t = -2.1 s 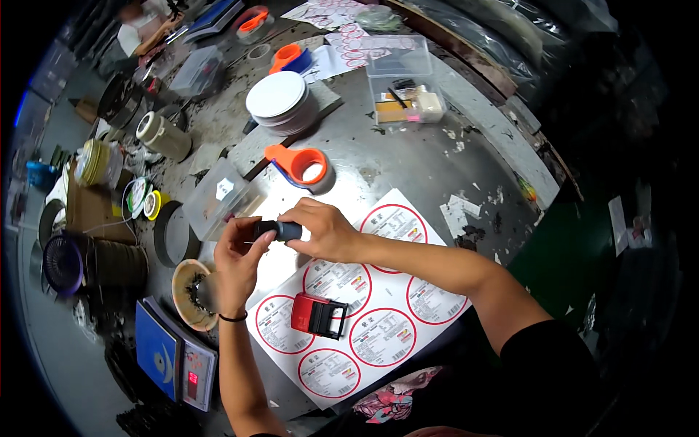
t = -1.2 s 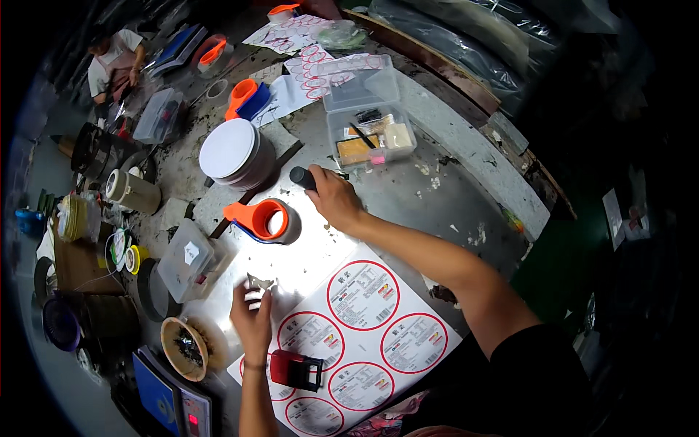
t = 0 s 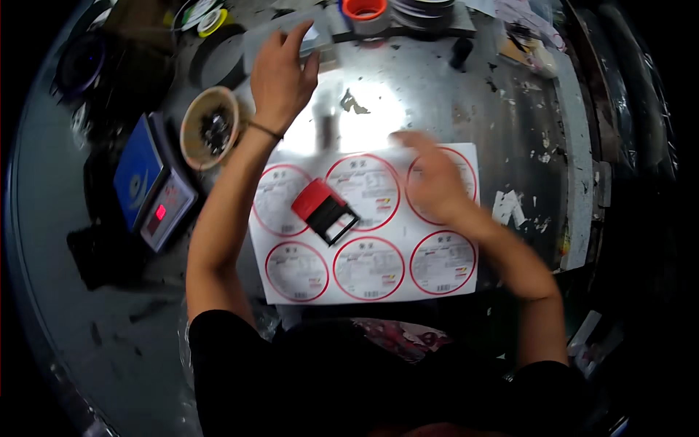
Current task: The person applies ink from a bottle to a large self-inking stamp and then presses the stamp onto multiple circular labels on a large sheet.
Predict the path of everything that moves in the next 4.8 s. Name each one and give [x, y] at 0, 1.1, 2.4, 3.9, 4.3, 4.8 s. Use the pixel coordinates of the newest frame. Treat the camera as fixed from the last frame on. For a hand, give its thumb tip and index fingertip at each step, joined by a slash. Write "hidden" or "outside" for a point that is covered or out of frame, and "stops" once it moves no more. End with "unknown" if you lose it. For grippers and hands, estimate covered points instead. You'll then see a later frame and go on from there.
red and black self-inking stamp: [324, 212] [505, 192] [368, 229] [370, 316] [362, 213] [445, 211]
white scrap paper: hidden outside [370, 246] stops
left hand: [312, 57]/[308, 29] outside [376, 282]/[371, 261] [373, 332]/[354, 264] [375, 291]/[372, 267] [373, 289]/[375, 267]
right hand: [394, 166]/[404, 127] [514, 202]/[498, 165] [361, 222]/[367, 201] [368, 324]/[364, 308] [360, 201]/[372, 187] [442, 197]/[464, 191]

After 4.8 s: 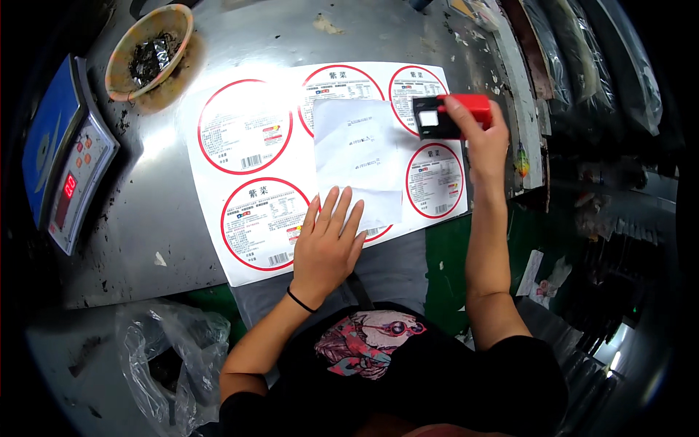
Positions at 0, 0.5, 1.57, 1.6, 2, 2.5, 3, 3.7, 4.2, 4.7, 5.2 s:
red and black self-inking stamp: [450, 116] [345, 157] [364, 177] [352, 167] [277, 121] [284, 137] [284, 137] [280, 147] [256, 166] [226, 238] [240, 253]
small blue ink bottle: [421, 3] [421, 3] [421, 3] [421, 3] [428, 7] [384, 67] [382, 37] [478, 103] [386, 193] [337, 234] [304, 200]
black bottle cap: outside outside outside outside outside [388, 32] [396, 5] hidden hidden outside outside
left hand: [360, 235]/[361, 203] [361, 235]/[358, 209] [386, 246]/[336, 136] [368, 232]/[324, 130] [293, 167]/[239, 96] [374, 60]/[358, 45] [374, 32]/[361, 12] [296, 92]/[238, 51] [194, 145]/[252, 133] [150, 226]/[213, 176] [178, 222]/[236, 188]
right hand: [448, 99]/[460, 102] [336, 163]/[336, 119] [373, 118]/[349, 102] [383, 77]/[375, 68] [403, 7]/[423, 7] [372, 96]/[368, 65] [365, 57]/[374, 35] [455, 116]/[472, 93] [371, 217]/[376, 169] [324, 256]/[321, 201] [298, 216]/[307, 169]

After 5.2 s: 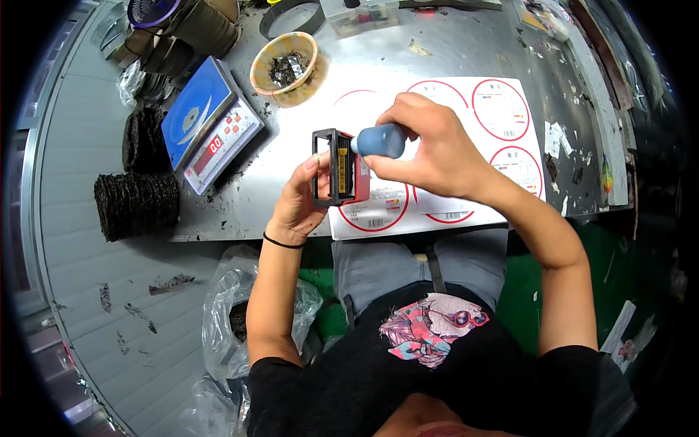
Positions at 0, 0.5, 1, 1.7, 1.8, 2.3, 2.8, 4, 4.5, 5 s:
red and black self-inking stamp: [340, 168] [335, 158] [315, 157] [332, 151] [333, 151] [333, 147] [358, 126] [350, 125] [344, 123] [360, 86]
small blue ink bottle: [379, 142] [367, 138] [380, 114] [378, 121] [375, 126] [368, 115] [428, 116] [398, 121] [387, 125] [482, 64]
left hand: [308, 156]/[349, 151] [301, 138]/[332, 130] [263, 141]/[323, 128] [289, 133]/[335, 125] [292, 130]/[334, 123] [294, 121]/[341, 126] [339, 138]/[337, 109] [309, 119]/[352, 109] [300, 115]/[344, 104] [322, 95]/[355, 90]
right hand: [380, 159]/[387, 132] [365, 148]/[378, 125] [374, 125]/[373, 123] [362, 135]/[379, 115] [362, 136]/[378, 115] [353, 130]/[376, 112] [434, 110]/[407, 101] [365, 137]/[382, 121] [356, 134]/[373, 117] [465, 75]/[470, 63]

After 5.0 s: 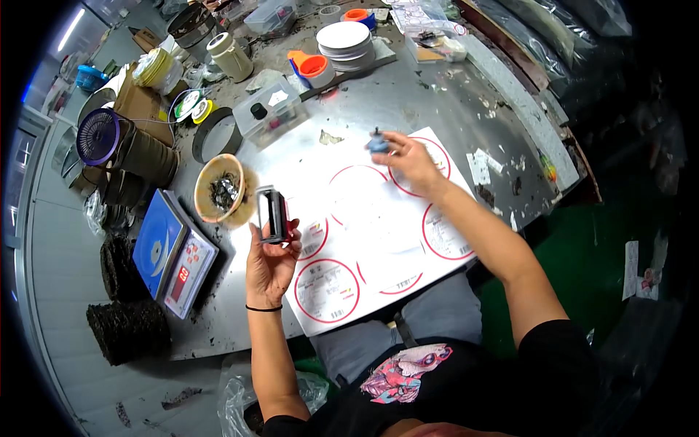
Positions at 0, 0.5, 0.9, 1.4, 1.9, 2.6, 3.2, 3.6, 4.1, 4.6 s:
red and black self-inking stamp: [274, 216] [296, 163] [382, 185] [391, 259] [401, 269] [489, 218] [395, 234] [491, 190] [458, 182] [339, 128]
small blue ink bottle: [378, 144] [400, 64] hidden hidden hidden hidden hidden hidden [400, 63] [403, 65]
left hand: [252, 224]/[279, 209] [284, 170]/[242, 159] [388, 198]/[338, 145] [385, 299]/[379, 285] [384, 298]/[379, 285] [389, 282]/[381, 258] [400, 269]/[367, 241] unknown
right hand: [373, 155]/[376, 138] [386, 68]/[400, 59] [385, 196]/[381, 156] [391, 260]/[373, 244] [401, 275]/[387, 257] [493, 202]/[501, 187] [387, 240]/[383, 215] [492, 174]/[507, 155] [453, 165]/[457, 146] [396, 78]/[418, 66]

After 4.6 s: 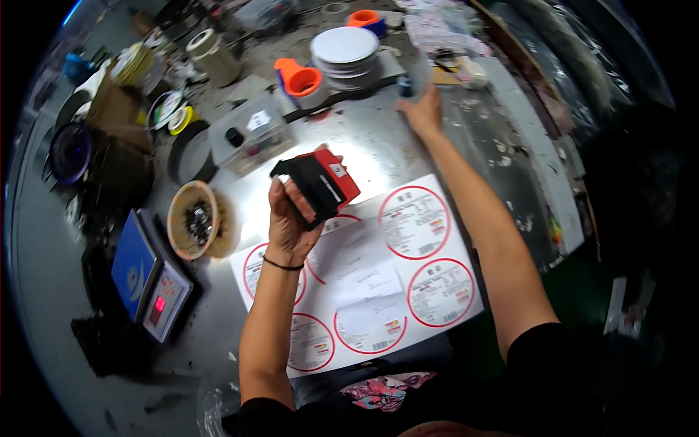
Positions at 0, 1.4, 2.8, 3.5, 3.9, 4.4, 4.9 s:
red and black self-inking stamp: [317, 186] [261, 268] [291, 245] [281, 218] [299, 222] [378, 222] [479, 236]
small blue ink bottle: [405, 86] [305, 340] [328, 292] [347, 255] [449, 94] [462, 109] [462, 109]
white scrap paper: [357, 271] [357, 271] [357, 271] [357, 271] [357, 271] [357, 271] [379, 243]
left hand: [266, 181]/[320, 150] [200, 244]/[270, 230] [284, 245]/[284, 241] [257, 221]/[279, 203] [264, 223]/[302, 211] [402, 235]/[318, 181] [371, 232]/[351, 231]
right hand: [395, 100]/[423, 87] [297, 306]/[320, 265] [322, 273]/[345, 264] [342, 248]/[367, 229] [435, 100]/[456, 86] [392, 244]/[372, 198] [502, 231]/[492, 227]

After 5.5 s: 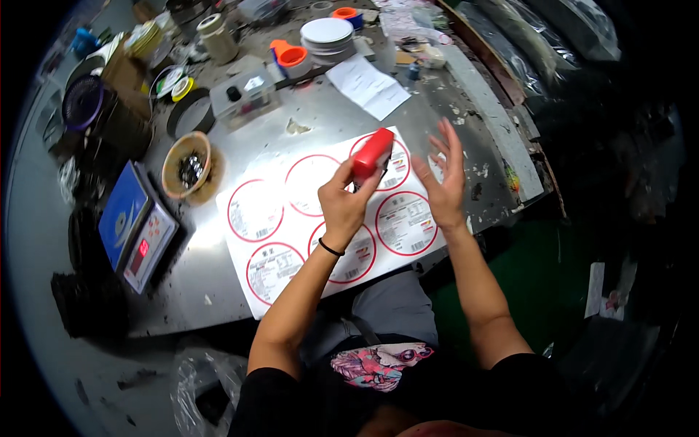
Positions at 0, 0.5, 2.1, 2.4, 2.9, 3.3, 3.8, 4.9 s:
red and black self-inking stamp: [371, 156] [365, 193] [378, 294] [460, 179] [474, 174] [481, 189] [508, 163] [437, 153]
large sheet of red circular labels: [330, 219] [335, 218] [324, 234] [335, 215] [371, 195] [369, 194] [381, 196] [380, 200]
left hand: [381, 171]/[373, 157] [288, 319]/[279, 314] [373, 302]/[369, 273] [256, 266]/[234, 270] [296, 240]/[272, 239] [350, 324]/[348, 323] [385, 297]/[381, 302] [298, 233]/[273, 234]
right hand: [411, 168]/[427, 139] [360, 193]/[370, 168] [364, 316]/[367, 262] [476, 160]/[461, 163] [486, 151]/[476, 153] [498, 160]/[470, 165] [512, 148]/[509, 148] [436, 154]/[443, 126]

